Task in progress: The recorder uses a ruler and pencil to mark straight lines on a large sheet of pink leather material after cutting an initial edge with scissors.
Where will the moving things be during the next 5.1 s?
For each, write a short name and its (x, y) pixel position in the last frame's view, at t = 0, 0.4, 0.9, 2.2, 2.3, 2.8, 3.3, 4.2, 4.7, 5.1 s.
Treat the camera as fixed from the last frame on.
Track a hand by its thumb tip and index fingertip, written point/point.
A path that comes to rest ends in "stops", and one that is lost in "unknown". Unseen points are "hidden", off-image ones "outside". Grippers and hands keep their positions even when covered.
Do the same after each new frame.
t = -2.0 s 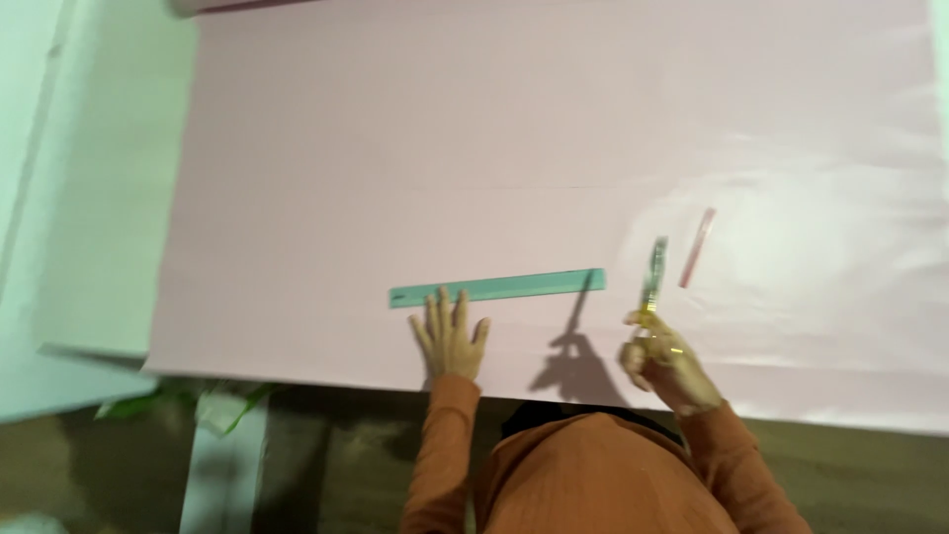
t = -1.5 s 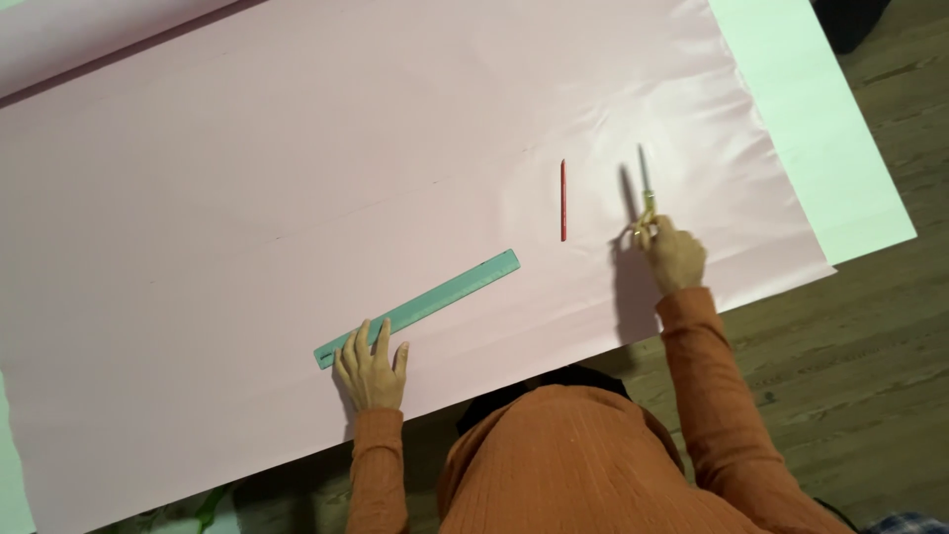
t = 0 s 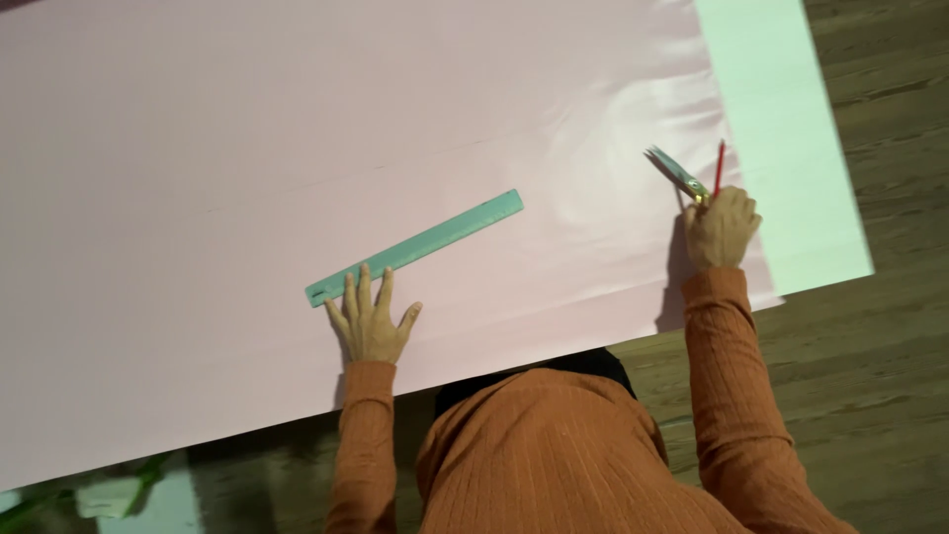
green plastic ruler: (415, 248) (498, 209) (555, 175) (579, 188) (578, 186) (577, 184) (572, 188) (593, 205) (587, 202) (584, 200)
gold-handled scissors: (692, 187) (740, 177) (773, 196) stops
red pencil: (719, 172) (754, 172) (694, 178) (699, 183) (703, 180) (700, 177) (712, 125) (510, 184) (497, 199) (495, 198)
left hand: (419, 306)/(387, 269) (501, 265)/(470, 227) (508, 223)/(491, 190) (529, 271)/(504, 222) (529, 271)/(503, 221) (530, 272)/(500, 219) (532, 276)/(500, 222) (544, 285)/(512, 235) stops
right hand: (692, 208)/(710, 205) (734, 200)/(745, 204) (678, 195)/(679, 193) (682, 201)/(684, 171) (683, 200)/(687, 168) (679, 200)/(684, 165) (695, 163)/(674, 169) (489, 207)/(494, 201) (480, 214)/(490, 205) (477, 213)/(489, 203)

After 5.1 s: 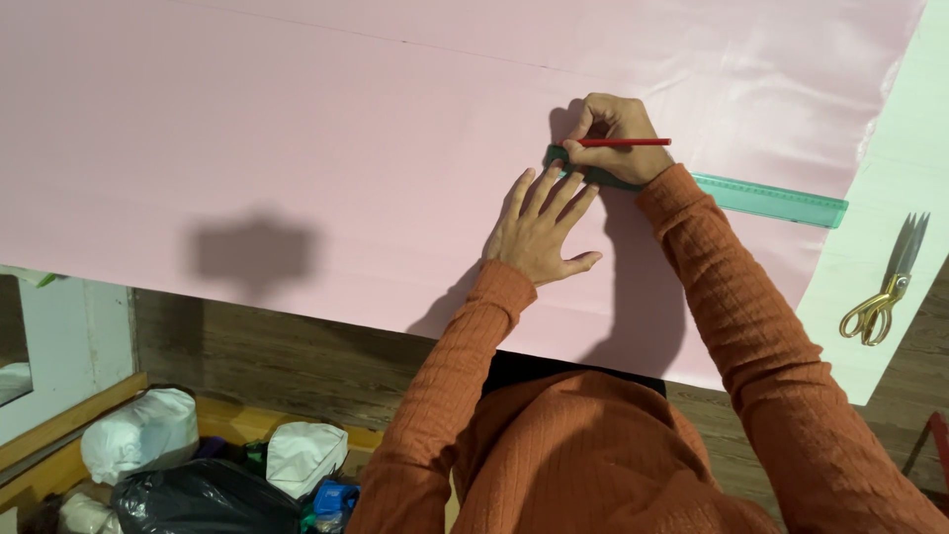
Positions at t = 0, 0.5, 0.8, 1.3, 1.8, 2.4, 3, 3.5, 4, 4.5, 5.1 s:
red pencil: (620, 142) (658, 107) (686, 95) (694, 99) (696, 100) (597, 151) (606, 147) (607, 148) (608, 148) (614, 138) (730, 272)
right hand: (564, 145)/(586, 140) (603, 99)/(624, 101) (642, 77)/(661, 90) (649, 79)/(666, 91) (651, 80)/(666, 89) (549, 156)/(565, 150) (551, 153)/(570, 148) (552, 151)/(573, 147) (553, 152)/(573, 146) (558, 138)/(577, 138) (758, 249)/(766, 216)

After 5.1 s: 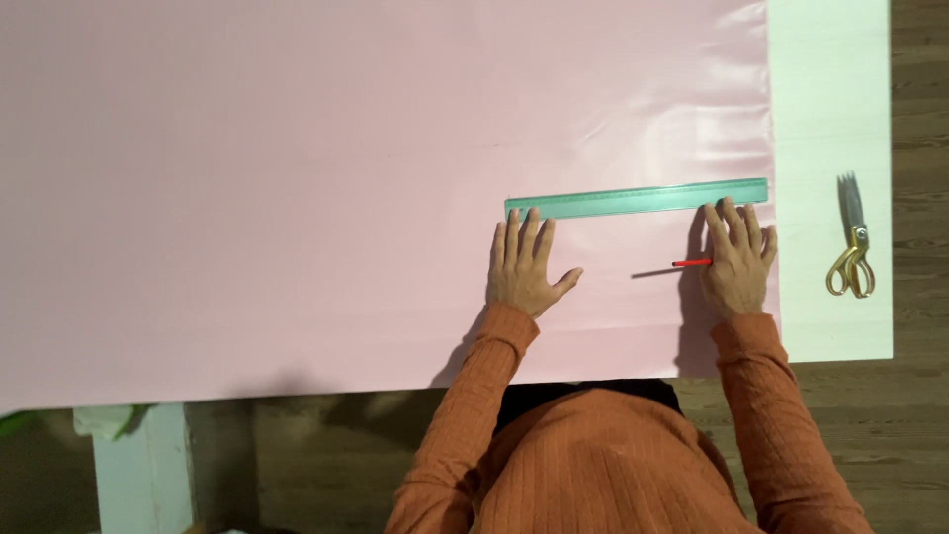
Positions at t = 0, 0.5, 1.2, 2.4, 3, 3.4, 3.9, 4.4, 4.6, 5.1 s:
green plastic ruler: (636, 200) (665, 216) (647, 234) (651, 236) (703, 250) (715, 249) (711, 253) (715, 253) (719, 256) (725, 272)
red pencil: (697, 263) (730, 285) (761, 305) (763, 299) (727, 252) (637, 237) (639, 238) (645, 229) (649, 225) (670, 229)
left hand: (579, 273)/(548, 219) (601, 278)/(575, 228) (580, 289)/(561, 251) (577, 300)/(564, 258) (626, 325)/(611, 268) (623, 327)/(620, 274) (622, 330)/(620, 275) (623, 328)/(624, 273) (627, 329)/(629, 274) (625, 332)/(629, 282)
right hand: (714, 237)/(709, 207) (746, 263)/(745, 228) (783, 280)/(764, 243) (785, 282)/(777, 235) (679, 247)/(686, 246) (594, 248)/(611, 239) (593, 246)/(612, 242) (598, 238)/(615, 234) (603, 235)/(618, 232) (614, 234)/(628, 234)

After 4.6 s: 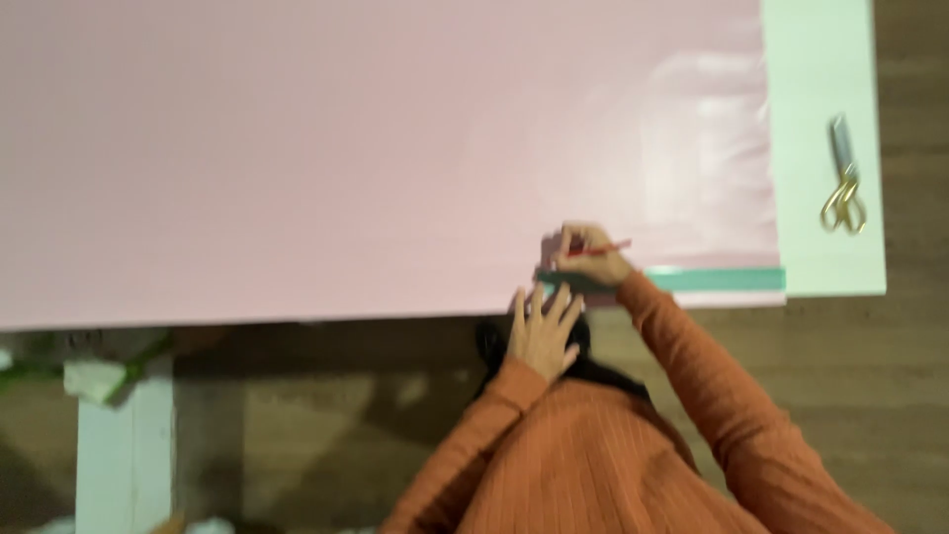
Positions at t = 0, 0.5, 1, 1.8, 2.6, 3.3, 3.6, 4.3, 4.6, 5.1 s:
green plastic ruler: (661, 280) (670, 296) (687, 301) (683, 296) stops
red pencil: (596, 249) (615, 254) (626, 293) (616, 321) (616, 320) stops
right hand: (554, 259)/(567, 256) (563, 258)/(576, 258) (625, 274)/(617, 263) (630, 295)/(623, 270) (625, 295)/(625, 272) stops

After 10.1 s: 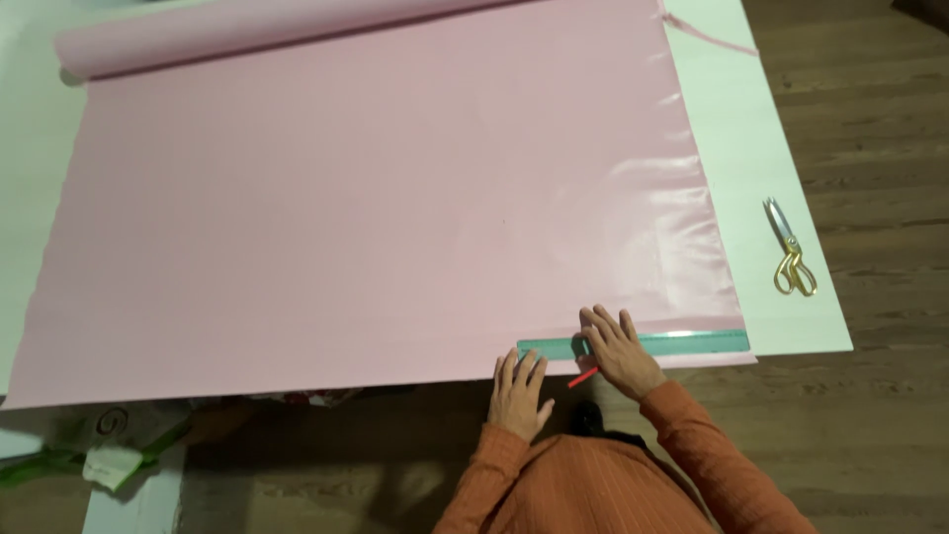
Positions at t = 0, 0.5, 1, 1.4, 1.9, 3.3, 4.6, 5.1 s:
green plastic ruler: (639, 344) (641, 338) (642, 341) (642, 340) (640, 341) (619, 345) (522, 345) (499, 310)
red pencil: (584, 377) (591, 377) (592, 383) (592, 385) (592, 385) (551, 334) (656, 345) (654, 362)
left hand: (551, 403)/(543, 358) (550, 401)/(540, 359) (552, 405)/(540, 361) (551, 403)/(540, 360) (550, 408)/(539, 363) (546, 412)/(537, 366) (489, 327)/(450, 294) (499, 279)/(486, 233)
right hand: (586, 356)/(586, 331) (588, 356)/(588, 334) (589, 359)/(589, 335) (591, 358)/(589, 336) (595, 357)/(588, 336) (519, 345)/(532, 339) (627, 334)/(616, 337) (628, 345)/(615, 348)

